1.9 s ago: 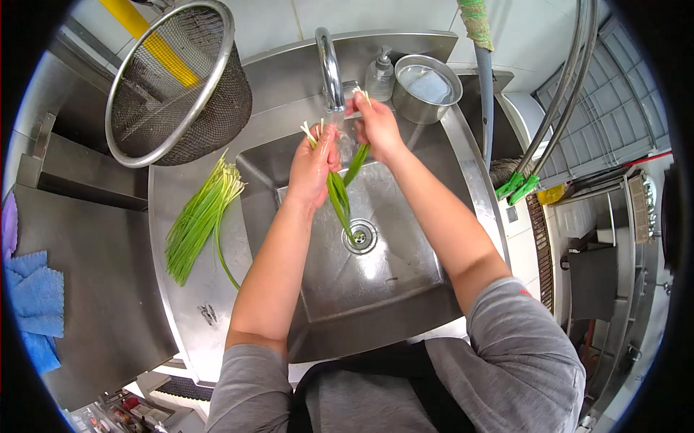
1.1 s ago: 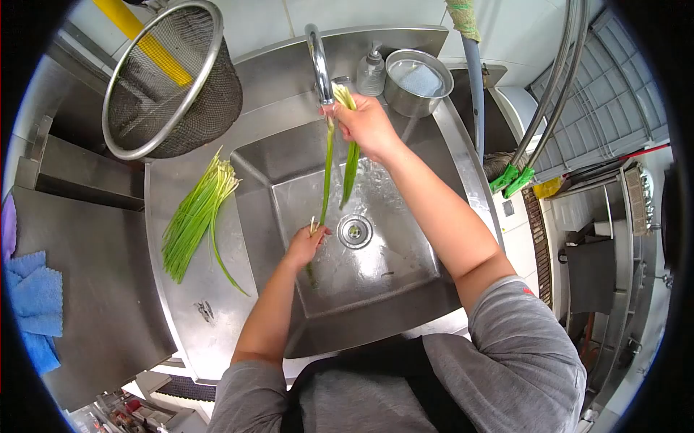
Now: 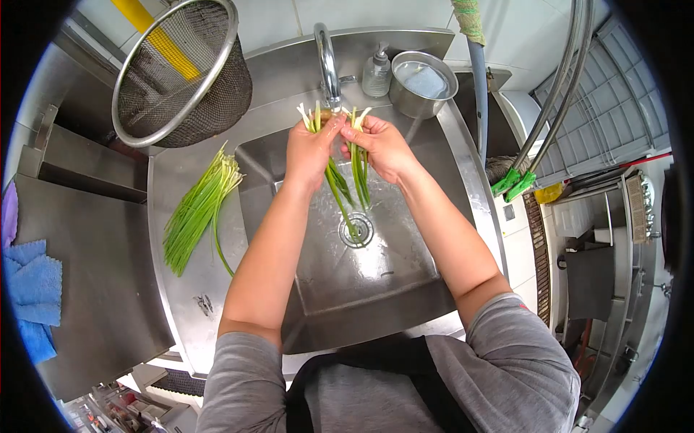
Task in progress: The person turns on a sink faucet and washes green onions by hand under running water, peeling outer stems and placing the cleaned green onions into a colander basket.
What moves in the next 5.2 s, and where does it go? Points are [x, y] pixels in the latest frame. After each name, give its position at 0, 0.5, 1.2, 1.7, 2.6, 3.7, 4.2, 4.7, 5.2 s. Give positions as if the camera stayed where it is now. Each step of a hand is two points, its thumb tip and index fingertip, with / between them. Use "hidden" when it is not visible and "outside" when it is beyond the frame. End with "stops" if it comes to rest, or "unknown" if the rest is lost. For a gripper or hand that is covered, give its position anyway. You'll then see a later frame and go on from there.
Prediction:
bunch of green onions: [345, 165] [340, 165] [296, 144] [334, 174] [321, 150] [339, 173] stops
left hand: [342, 115]/[343, 119] [332, 105]/[335, 109] [253, 73]/[252, 73] [333, 123]/[335, 127] [295, 85]/[303, 85] [335, 120]/[334, 123] [339, 134]/[340, 136] [327, 113]/[332, 116] [340, 118]/[343, 125]
right hand: [345, 128]/[343, 129] [344, 129]/[335, 128] [356, 182]/[352, 189] [342, 135]/[337, 137] [349, 178]/[345, 184] [351, 143]/[345, 141] [355, 134]/[350, 135] [359, 132]/[354, 135] [346, 129]/[334, 133]

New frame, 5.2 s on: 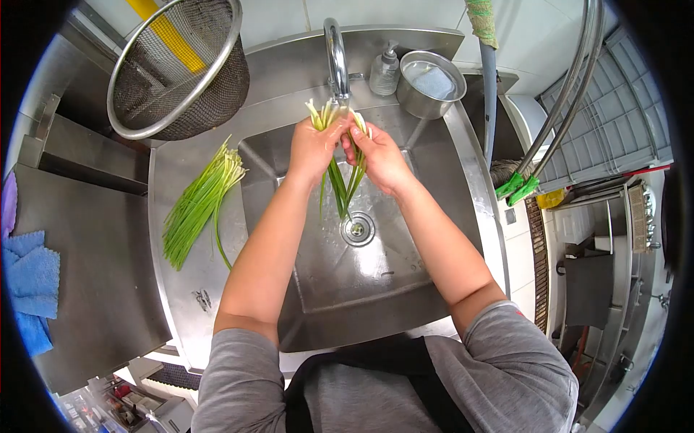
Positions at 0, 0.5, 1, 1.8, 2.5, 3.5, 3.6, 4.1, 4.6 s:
bunch of green onions: [342, 168] [341, 166] [336, 154] [317, 168] [294, 151] [351, 171] [350, 174] [465, 195] [147, 20]
left hand: [348, 116]/[350, 123] [338, 112]/[338, 117] [330, 94]/[335, 100] [336, 120]/[338, 122] [289, 108]/[294, 121] [348, 126]/[351, 120] [348, 130]/[347, 122] [303, 229]/[313, 228] [330, 306]/[328, 298]
right hand: [353, 127]/[341, 130] [356, 131]/[342, 140] [360, 144]/[354, 150] [335, 140]/[325, 140] [346, 124]/[343, 135] [340, 171]/[339, 173] [337, 176]/[336, 177] [443, 192]/[441, 175] [168, 50]/[158, 60]

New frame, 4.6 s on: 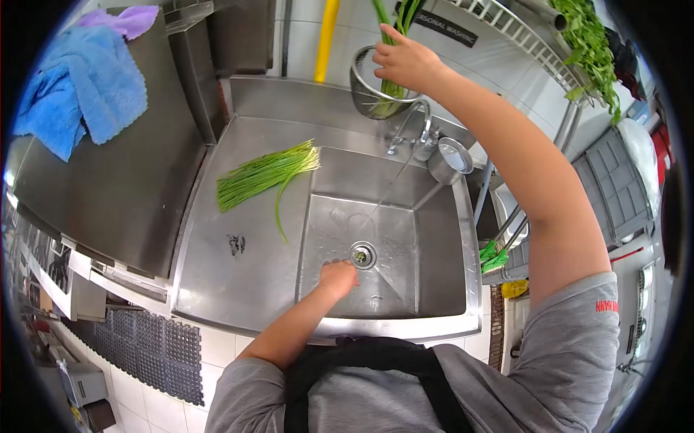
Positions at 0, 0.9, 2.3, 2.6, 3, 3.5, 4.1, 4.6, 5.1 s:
bunch of green onions: [395, 52] [378, 61] stops
bunch of green onions: hidden [282, 165] [359, 167] [389, 189] [406, 195] [410, 193] [414, 206] [414, 191] [414, 191]
left hand: [354, 282]/[353, 276] [303, 162]/[299, 151] [381, 173]/[374, 161] [406, 165]/[400, 171] [414, 173]/[410, 164] [420, 157]/[420, 161] [409, 165]/[403, 167] [422, 166]/[418, 165] [416, 151]/[415, 156]
right hand: [396, 73]/[383, 70] [448, 246]/[447, 224] [403, 152]/[395, 154] [414, 160]/[399, 164] [408, 169]/[403, 169] [414, 171]/[411, 172] [416, 187]/[412, 187] [420, 168]/[415, 165] [417, 170]/[413, 169]

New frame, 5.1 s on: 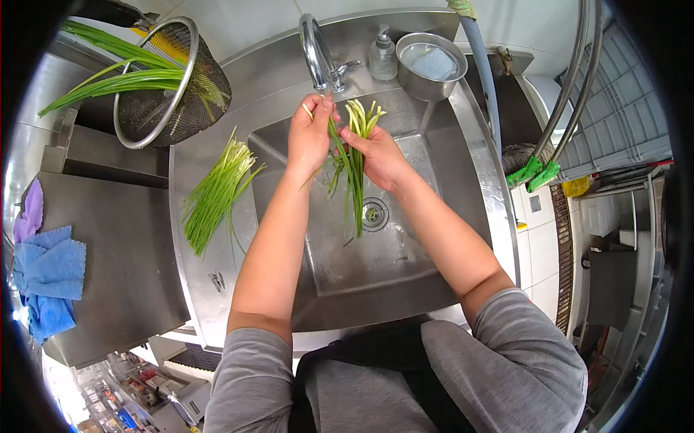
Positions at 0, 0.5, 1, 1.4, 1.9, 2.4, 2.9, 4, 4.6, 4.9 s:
left hand: [329, 101]/[335, 107] [347, 114]/[344, 116] [330, 98]/[329, 99] [299, 91]/[303, 92] [324, 104]/[325, 105] [335, 124]/[336, 122] [316, 96]/[325, 99] [327, 97]/[335, 100] [339, 109]/[340, 110] [341, 110]/[341, 111]

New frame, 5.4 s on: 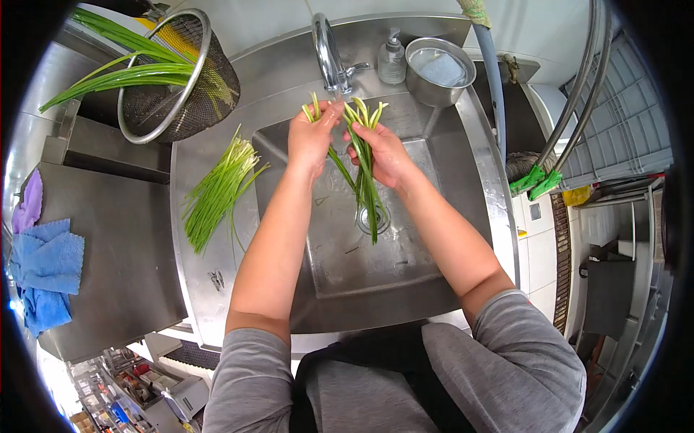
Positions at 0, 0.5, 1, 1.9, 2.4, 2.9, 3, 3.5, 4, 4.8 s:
bunch of green onions: [359, 166] [366, 166] [355, 162] [356, 163] [362, 164] [356, 168] [355, 166] [355, 165] [353, 162] [359, 152]
left hand: [339, 106]/[336, 109] [316, 99]/[328, 113] [340, 131]/[345, 131] [346, 101]/[354, 107] [345, 94]/[354, 97] [350, 114]/[354, 119] [345, 111]/[349, 116] [330, 103]/[334, 107] [343, 114]/[348, 114] [326, 112]/[330, 112]
right hand: [356, 123]/[350, 125] [366, 126]/[361, 126] [353, 111]/[345, 113] [353, 125]/[348, 129] [369, 160]/[373, 170] [356, 128]/[348, 136] [355, 128]/[347, 138] [356, 125]/[346, 137] [356, 123]/[347, 131] [361, 124]/[353, 128]

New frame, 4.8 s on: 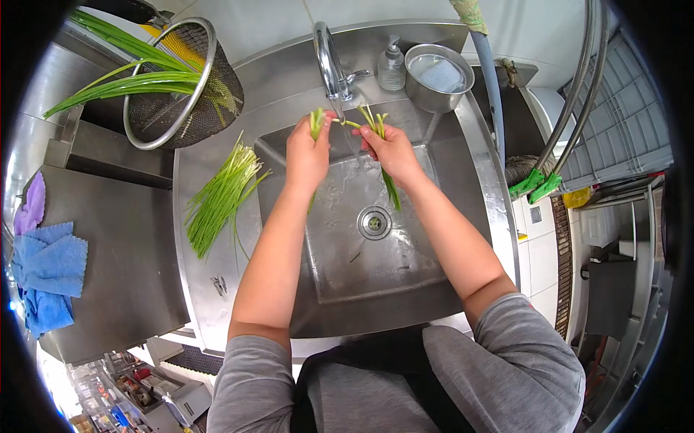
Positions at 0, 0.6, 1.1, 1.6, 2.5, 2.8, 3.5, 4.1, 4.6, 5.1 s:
bunch of green onions: [360, 158] [368, 159] [369, 156] [368, 155] [354, 163] [350, 162] [351, 160] [347, 161] [347, 148] [314, 134]
left hand: [328, 119]/[332, 119] [346, 133]/[348, 126] [352, 129]/[346, 124] [331, 129]/[330, 126] [351, 112]/[357, 114] [338, 112]/[343, 115] [341, 121]/[340, 121] [351, 115]/[355, 115] [349, 100]/[359, 94] [310, 83]/[319, 79]
right hand: [362, 131]/[355, 135] [365, 134]/[360, 143] [372, 131]/[363, 136] [371, 129]/[363, 132] [361, 124]/[351, 135] [363, 127]/[361, 131] [366, 126]/[363, 129] [353, 128]/[345, 132] [362, 139]/[356, 140] [379, 188]/[379, 189]

